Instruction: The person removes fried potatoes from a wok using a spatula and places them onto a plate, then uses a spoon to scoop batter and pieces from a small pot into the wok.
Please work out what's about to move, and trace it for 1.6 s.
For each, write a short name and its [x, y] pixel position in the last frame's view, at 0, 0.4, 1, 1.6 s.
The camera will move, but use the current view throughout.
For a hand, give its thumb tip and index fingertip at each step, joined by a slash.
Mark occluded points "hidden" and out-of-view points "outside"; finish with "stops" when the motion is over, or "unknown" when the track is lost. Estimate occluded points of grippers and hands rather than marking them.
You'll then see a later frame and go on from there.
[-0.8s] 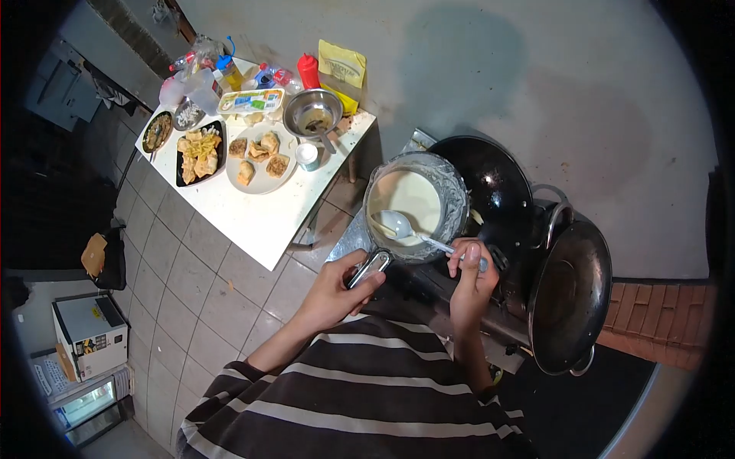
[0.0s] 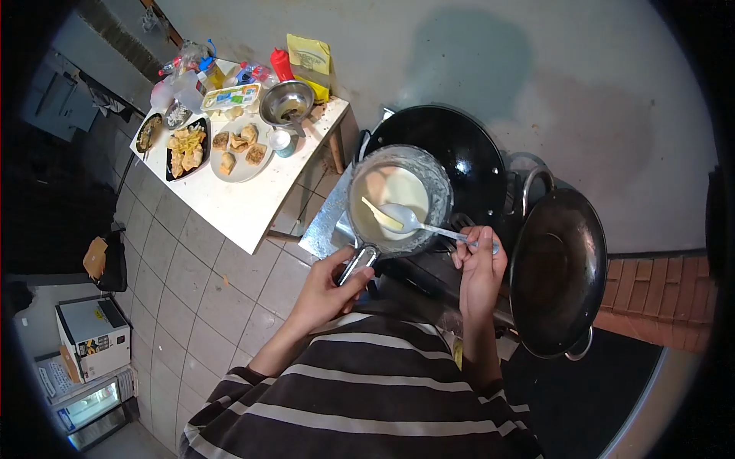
small metal pot of batter: [399, 201] [400, 207] [391, 190] [334, 157]
metal spoon: [431, 228] [448, 237] [434, 217] [481, 187]
batter-coated potato strip: [382, 216] [401, 224] [389, 203] [454, 178]
left hand: [374, 269]/[363, 276] [377, 274]/[368, 277] [364, 255]/[354, 261] [316, 220]/[312, 227]
right hand: [490, 228]/[469, 238] [501, 235]/[478, 245] [496, 215]/[471, 226] [521, 184]/[507, 192]

